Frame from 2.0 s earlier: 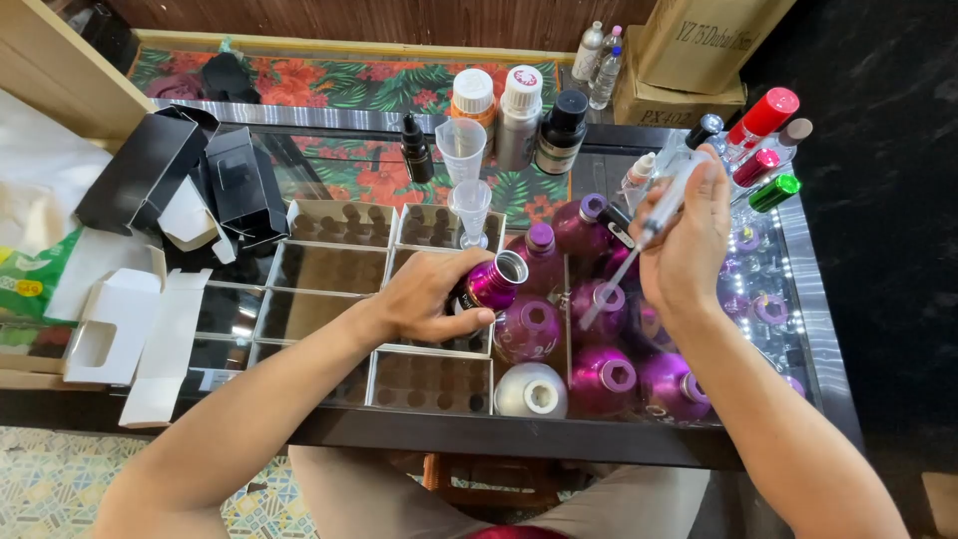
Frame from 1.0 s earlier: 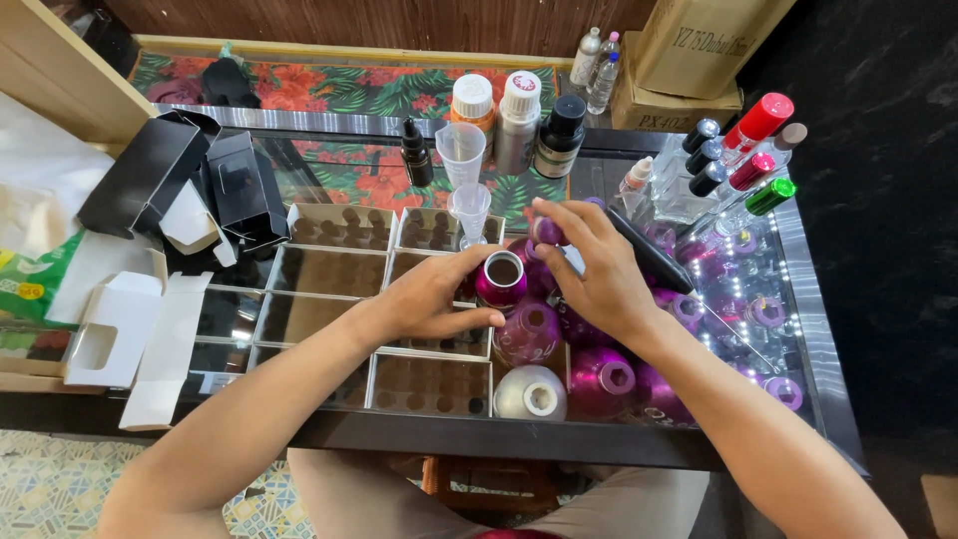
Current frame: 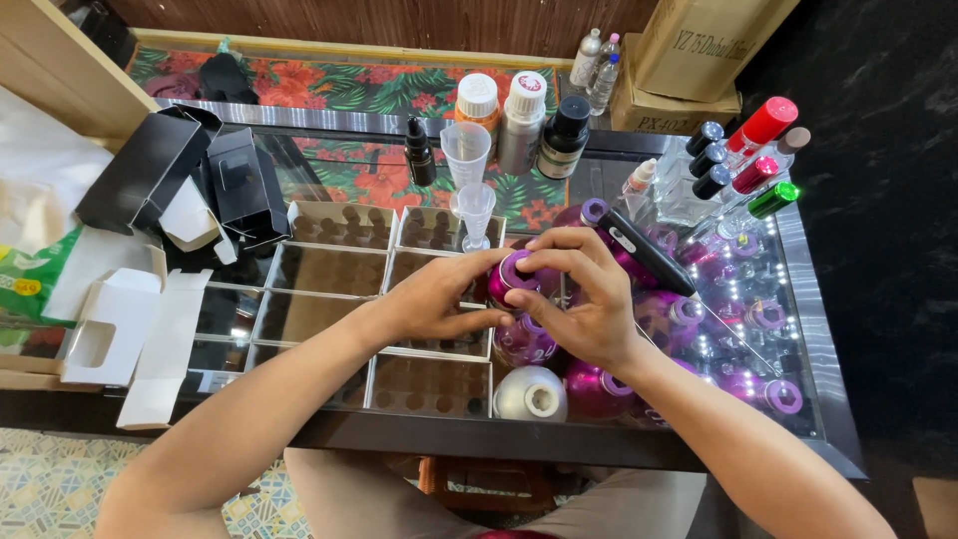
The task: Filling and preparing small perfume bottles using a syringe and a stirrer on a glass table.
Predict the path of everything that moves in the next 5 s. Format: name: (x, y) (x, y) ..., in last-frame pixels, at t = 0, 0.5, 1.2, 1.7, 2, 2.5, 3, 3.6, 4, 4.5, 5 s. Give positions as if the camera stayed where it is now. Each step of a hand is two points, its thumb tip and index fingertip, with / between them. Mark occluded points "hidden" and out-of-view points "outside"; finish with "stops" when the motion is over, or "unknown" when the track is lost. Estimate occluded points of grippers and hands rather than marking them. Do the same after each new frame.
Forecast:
purple metal bottle: (506, 286) (508, 287) (504, 288) (509, 286) (509, 286) (507, 288) (507, 286) (514, 275) (573, 201) (580, 195) (601, 166)
purple bottle cap: (519, 268) (520, 268) (519, 270) (521, 270) (522, 268) (519, 270) (520, 269) (542, 258) (605, 177) (598, 163) (619, 137)
left hand: (512, 320)/(526, 252) (509, 320)/(524, 252) (514, 320)/(527, 252) (512, 320)/(528, 251) (511, 318)/(524, 252) (513, 317)/(526, 253) (512, 319)/(526, 252) (508, 313)/(513, 246) (482, 257)/(469, 254) (468, 252)/(460, 243) (466, 255)/(462, 246)
right hand: (511, 289)/(521, 261) (535, 282)/(515, 260) (512, 290)/(521, 272) (531, 280)/(530, 237) (515, 294)/(552, 222) (522, 286)/(511, 242) (511, 293)/(512, 243) (516, 284)/(529, 233) (588, 195)/(617, 149) (575, 200)/(604, 162) (553, 228)/(578, 196)

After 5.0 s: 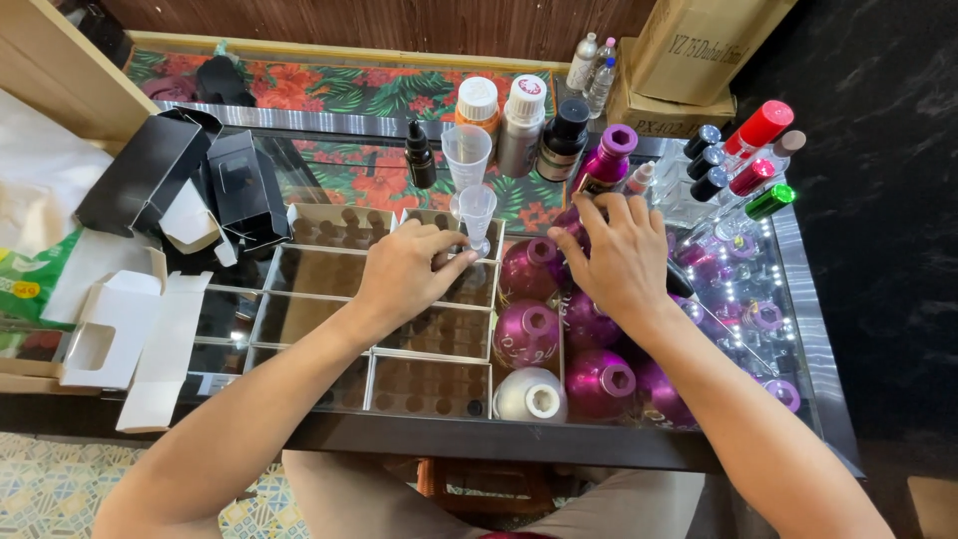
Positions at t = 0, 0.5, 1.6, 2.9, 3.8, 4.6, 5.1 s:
purple metal bottle: (602, 168) (614, 140) stops
purple bottle cap: (620, 139) (631, 105) stops
small clear measuring cup: (476, 216) (490, 221) (576, 200) (583, 200) (570, 212) stops
large clear measuring cup: (465, 159) (465, 159) (490, 198) (500, 233) (504, 244) stops
left hand: (468, 257)/(464, 248) (479, 261)/(477, 247) (488, 259)/(468, 262) (483, 253)/(493, 208) (487, 255)/(501, 217) stops
right hand: (554, 230)/(579, 198) (542, 234)/(564, 185) (564, 223)/(578, 177) (584, 213)/(593, 186) (582, 214)/(578, 195) stops

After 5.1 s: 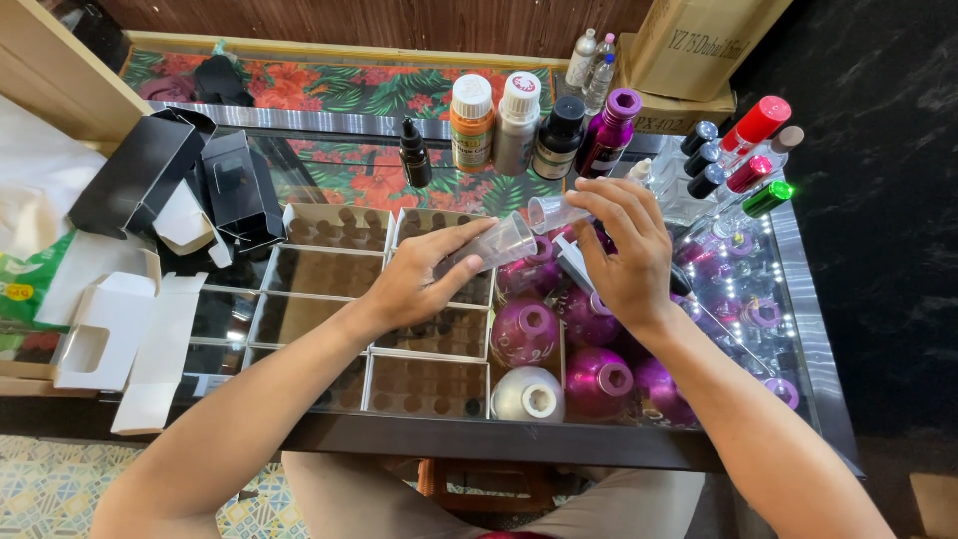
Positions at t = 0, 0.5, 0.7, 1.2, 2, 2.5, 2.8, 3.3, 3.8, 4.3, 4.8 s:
small clear measuring cup: (560, 211) (560, 211) (560, 210) (559, 211) (560, 212) (560, 212) (558, 213) (547, 224) (546, 224) (546, 223) (586, 189)
left hand: (477, 259)/(495, 222) (478, 260)/(496, 224) (478, 261)/(496, 225) (479, 261)/(497, 225) (478, 263)/(496, 227) (479, 262)/(497, 227) (479, 261)/(497, 226) (479, 261)/(497, 227) (479, 262)/(497, 227) (479, 262)/(497, 226) (479, 256)/(482, 203)
right hand: (576, 213)/(568, 195) (578, 212)/(570, 194) (577, 212)/(570, 193) (577, 210)/(571, 192) (581, 208)/(573, 194) (581, 208)/(572, 194) (580, 209)/(570, 196) (573, 210)/(552, 210) (569, 213)/(548, 212) (568, 214)/(550, 210) (572, 206)/(602, 180)

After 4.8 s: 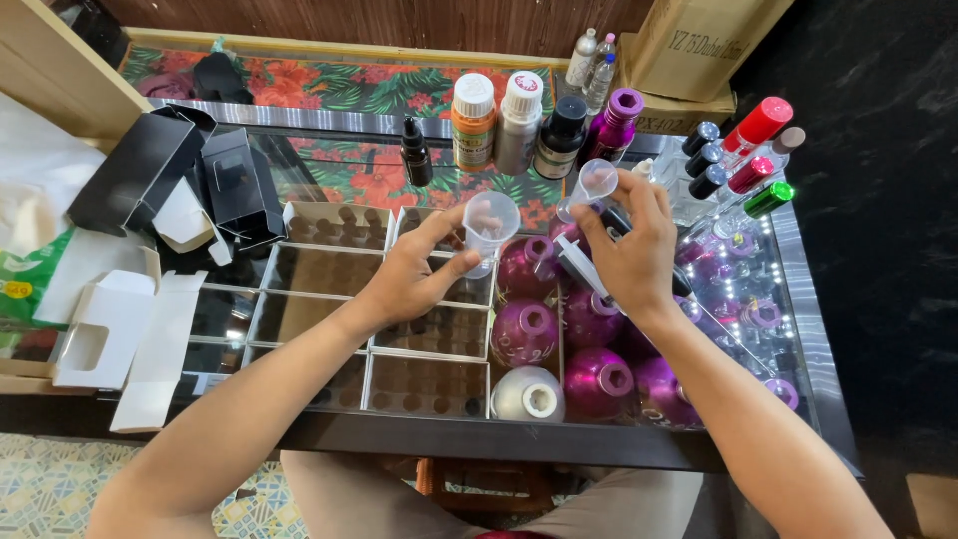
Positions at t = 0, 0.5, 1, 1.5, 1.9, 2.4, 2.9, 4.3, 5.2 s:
small clear measuring cup: (588, 189) (583, 188) (573, 181) (563, 158) stops
large clear measuring cup: (486, 231) (485, 230) (485, 229) (484, 229) (485, 229) (483, 236) (463, 249) (484, 264) (483, 264)
black electric stirrer: (680, 281) (680, 281) (680, 281) (680, 281) (628, 237) (596, 238) (653, 197) (623, 207) (622, 208)
left hand: (480, 255)/(483, 202) (480, 252)/(486, 203) (498, 265)/(490, 219) (501, 264)/(490, 221) (501, 263)/(489, 219) (497, 268)/(489, 215) (449, 246)/(480, 245) (478, 263)/(507, 257) (478, 261)/(506, 255)
right hand: (573, 206)/(604, 180) (569, 213)/(608, 174) (549, 236)/(564, 224) (558, 219)/(566, 193) (615, 252)/(641, 235) (609, 199)/(587, 211) (701, 190)/(656, 180) (661, 193)/(629, 185) (661, 192)/(627, 187)

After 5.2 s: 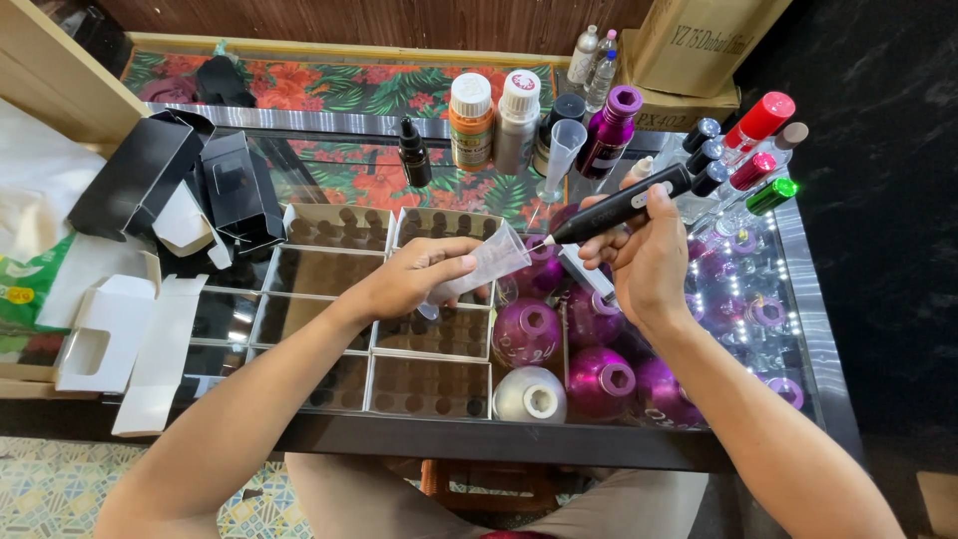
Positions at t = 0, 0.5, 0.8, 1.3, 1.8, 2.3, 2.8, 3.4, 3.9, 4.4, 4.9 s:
large clear measuring cup: (482, 265) (482, 265) (482, 264) (482, 265) (482, 265) (482, 264) (482, 265) (482, 264) (482, 264) (474, 246) (471, 241)
black electric stirrer: (620, 207) (620, 205) (621, 203) (621, 203) (622, 202) (620, 206) (618, 205) (621, 204) (621, 206) (659, 193) (664, 190)
left hand: (476, 262)/(504, 255) (476, 260)/(504, 257) (476, 260)/(504, 257) (475, 262)/(503, 258) (474, 263)/(504, 257) (475, 261)/(503, 258) (475, 262)/(503, 260) (474, 261)/(502, 256) (475, 261)/(503, 258) (470, 257)/(493, 228) (470, 269)/(480, 212)
right hand: (660, 190)/(626, 185) (662, 189)/(627, 186) (663, 188)/(627, 183) (664, 187)/(628, 182) (663, 188)/(628, 181) (663, 188)/(627, 185) (660, 188)/(624, 186) (665, 188)/(626, 185) (665, 188)/(627, 187) (714, 185)/(669, 178) (717, 182)/(672, 176)

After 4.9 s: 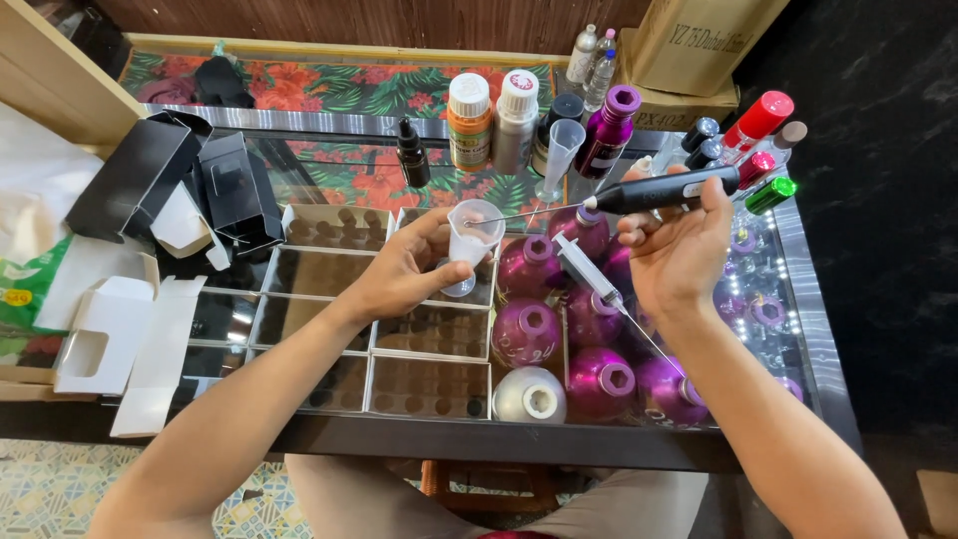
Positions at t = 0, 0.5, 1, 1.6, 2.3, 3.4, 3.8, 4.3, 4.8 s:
large clear measuring cup: (470, 241) (463, 226) (462, 224) (471, 203) (488, 183) stops
black electric stirrer: (663, 190) (622, 236) (599, 252) (611, 223) (639, 248) stops
small dark dropper bottle: (412, 156) (412, 156) (412, 156) (412, 156) (412, 156) (468, 260) (514, 280) (523, 290) (517, 290)
left hand: (469, 269)/(479, 212) (469, 255)/(463, 200) (471, 258)/(460, 196) (473, 244)/(460, 219) (453, 219)/(438, 192) (480, 276)/(465, 238) (520, 294)/(525, 256) (534, 316)/(532, 258) (522, 305)/(528, 272)
right hand: (717, 182)/(671, 176) (638, 183)/(594, 198) (574, 232)/(572, 245) (607, 235)/(615, 199) (573, 261)/(589, 220) (548, 263)/(563, 224) (516, 283)/(527, 252) (535, 250)/(552, 301) (536, 254)/(548, 300)

